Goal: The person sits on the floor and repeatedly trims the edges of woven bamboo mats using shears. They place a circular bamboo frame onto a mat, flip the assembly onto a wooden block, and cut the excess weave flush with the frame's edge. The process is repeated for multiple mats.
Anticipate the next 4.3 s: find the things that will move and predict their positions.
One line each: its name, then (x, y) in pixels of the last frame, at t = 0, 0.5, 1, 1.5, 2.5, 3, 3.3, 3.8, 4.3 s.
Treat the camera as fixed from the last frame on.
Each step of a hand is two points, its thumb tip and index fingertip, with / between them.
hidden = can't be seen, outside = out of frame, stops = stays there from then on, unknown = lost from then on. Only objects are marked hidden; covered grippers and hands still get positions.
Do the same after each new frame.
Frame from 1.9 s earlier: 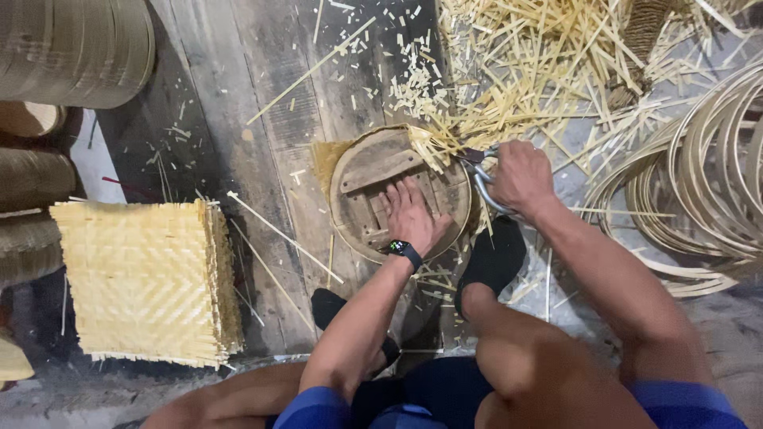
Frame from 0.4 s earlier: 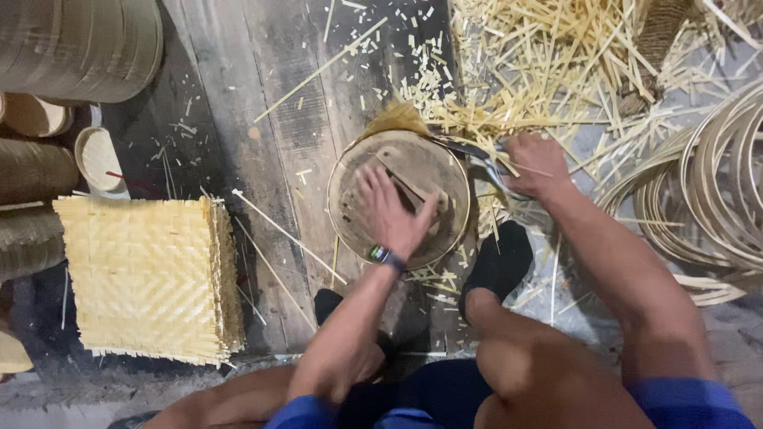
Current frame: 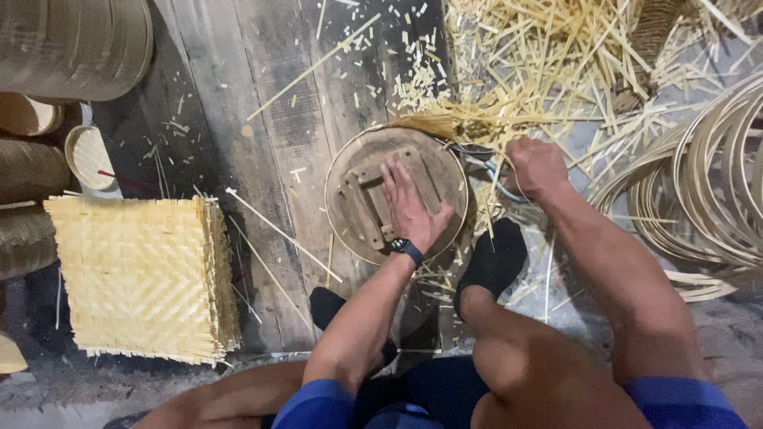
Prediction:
metal shears with grey loop handles: (491, 160) (483, 160) (472, 153) (552, 116) stops
round wooden block: (397, 195) (399, 197) (399, 197) (402, 200) (402, 200) (399, 202) (406, 189) (405, 167) (391, 171)
round woven bamboo tray with hoop rim: (397, 195) (399, 197) (399, 198) (400, 198) (401, 199) (400, 200) (408, 188) (406, 166) (393, 168)
left hand: (444, 205)/(393, 162) (440, 225)/(414, 166) (432, 240)/(427, 176) (420, 145)/(418, 125) (350, 167)/(341, 165) (338, 205)/(334, 212) (348, 213)/(354, 224) (394, 239)/(396, 245) (361, 221)/(350, 220)
right hand: (503, 170)/(511, 158) (489, 170)/(503, 150) (479, 158)/(495, 149) (534, 155)/(584, 126) (507, 167)/(520, 158) (467, 210)/(476, 199) (472, 198)/(481, 185) (469, 197)/(475, 198) (431, 188)/(444, 161)

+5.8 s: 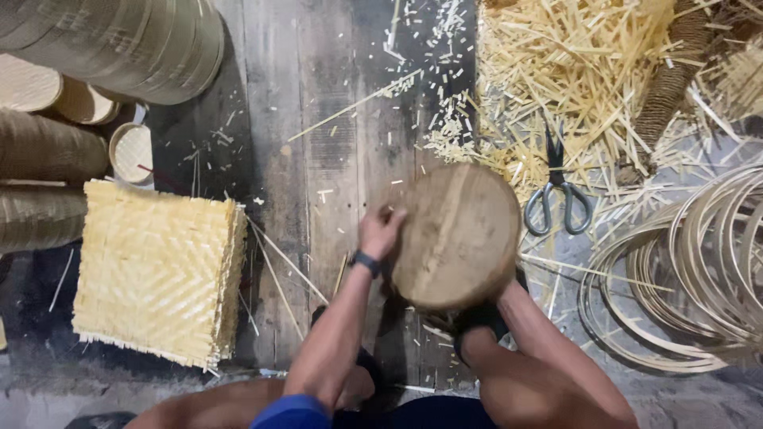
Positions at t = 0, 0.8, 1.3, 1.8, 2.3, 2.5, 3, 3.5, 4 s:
round wooden block: (454, 236) (385, 200) (385, 200) (385, 200) (385, 200) (385, 200) (385, 200) hidden hidden
square woven bamboo mat: (155, 272) (127, 264) (98, 249) (412, 214) (396, 209) (396, 209) (426, 211) (405, 203) (390, 185)
left hand: (406, 210)/(389, 202) (213, 272)/(170, 264) (164, 249)/(168, 257) (395, 298)/(403, 278) (334, 224)/(326, 223) (338, 224)/(326, 225) (395, 265)/(390, 271) (342, 224)/(328, 224) (331, 211)/(309, 205)
right hand: (502, 224)/(473, 212) (437, 252)/(431, 257) (454, 254)/(445, 258) (476, 220)/(478, 219) (449, 222)/(480, 202) (398, 254)/(404, 220) (408, 254)/(407, 223) (415, 246)/(418, 209) (743, 296)/outside

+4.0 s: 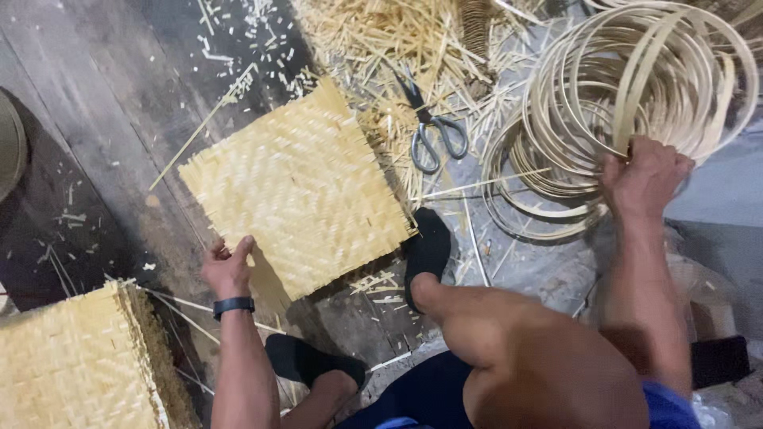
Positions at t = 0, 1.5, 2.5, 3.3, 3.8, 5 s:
square woven bamboo mat: (298, 191) (311, 202) (311, 202) (311, 202) (311, 202) (299, 202)
circular bamboo hoop: (668, 83) (298, 241) (301, 217) (311, 205) (317, 206) (300, 205)
left hand: (249, 240)/(224, 243) (175, 261)/(194, 279) (231, 249)/(221, 245) (252, 242)/(245, 239) (260, 244)/(253, 239) (257, 146)/(261, 149)
right hand: (604, 159)/(630, 148) (366, 168)/(356, 150) (367, 183)/(366, 170) (374, 176)/(374, 169) (375, 178)/(377, 173) (278, 147)/(282, 138)

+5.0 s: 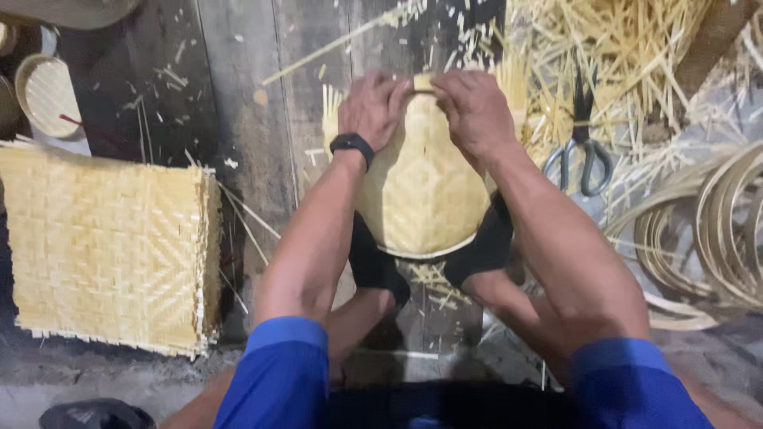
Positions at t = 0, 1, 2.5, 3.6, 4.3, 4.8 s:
square woven bamboo mat: (422, 170) (422, 178) (412, 190) (425, 162) (412, 163) (427, 191)
circular bamboo hoop: (422, 174) (422, 178) (421, 189) (425, 164) (412, 166) (427, 191)
left hand: (408, 85)/(405, 87) (408, 86)/(390, 101) (332, 145)/(337, 163) (334, 165)/(309, 161) (308, 166)/(324, 156) (339, 168)/(338, 169)
right hand: (435, 98)/(441, 87) (494, 107)/(488, 134) (342, 129)/(400, 135) (538, 223)/(555, 205) (531, 153)/(498, 151) (514, 181)/(513, 172)

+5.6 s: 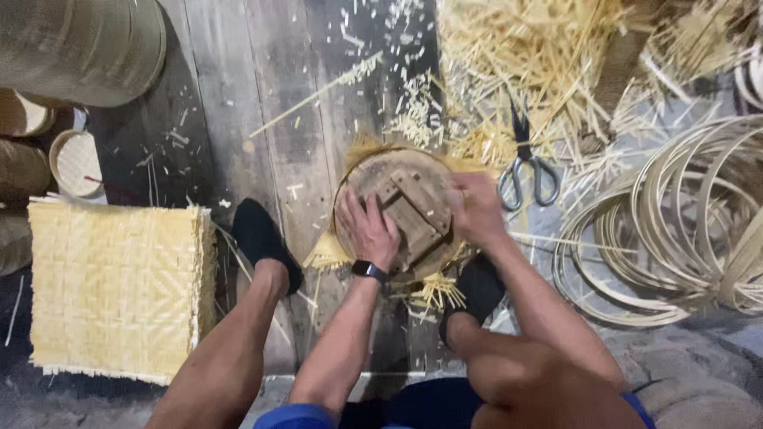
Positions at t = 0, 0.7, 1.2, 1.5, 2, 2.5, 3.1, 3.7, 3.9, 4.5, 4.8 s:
metal shears with grey loop handles: (525, 154) (517, 214) (479, 184) (475, 180) (479, 177) (474, 170) (446, 160) (471, 175) (451, 167) (457, 164) (441, 165)
left hand: (386, 214)/(370, 190) (433, 216)/(414, 175) (433, 220)/(414, 176) (428, 230)/(420, 179) (426, 235)/(426, 186) (411, 249)/(431, 204) (433, 225)/(397, 191) (414, 250)/(410, 201) (414, 256)/(411, 205) (397, 256)/(409, 216) (436, 213)/(390, 180)
right hand: (455, 190)/(456, 174) (511, 231)/(523, 230) (488, 192)/(497, 182) (480, 193)/(491, 182) (487, 190)/(499, 184) (473, 186)/(495, 167) (457, 177)/(480, 159) (474, 192)/(498, 181) (469, 182)/(484, 167) (472, 176)/(471, 159) (447, 180)/(470, 153)

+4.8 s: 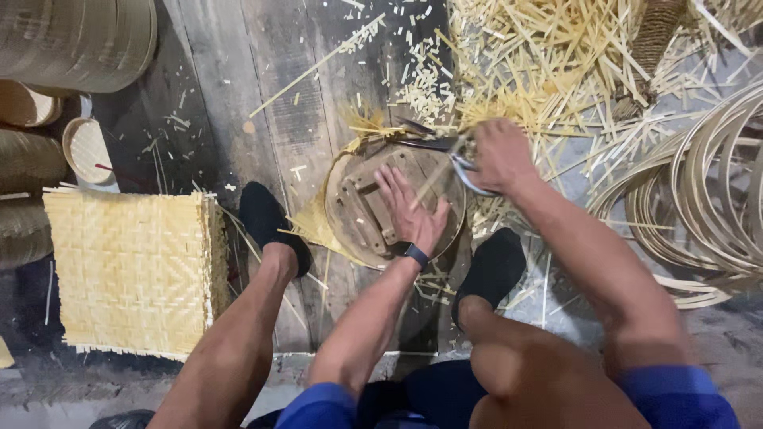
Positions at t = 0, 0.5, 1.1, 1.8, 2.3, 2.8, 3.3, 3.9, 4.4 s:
metal shears with grey loop handles: (451, 145) (453, 140) (479, 149) (450, 144) (454, 138) (467, 143) (481, 142) (474, 137) (576, 92)
left hand: (444, 198)/(392, 165) (437, 218)/(406, 166) (416, 241)/(423, 187) (453, 209)/(408, 182) (446, 228)/(413, 183) (432, 247)/(421, 191) (408, 260)/(423, 205) (377, 268)/(414, 223) (404, 223)/(413, 209)
right hand: (457, 162)/(483, 130) (465, 155)/(490, 134) (491, 167)/(507, 153) (459, 155)/(485, 127) (476, 151)/(492, 134) (480, 155)/(493, 136) (498, 152)/(507, 148) (496, 152)/(501, 137) (559, 115)/(602, 94)

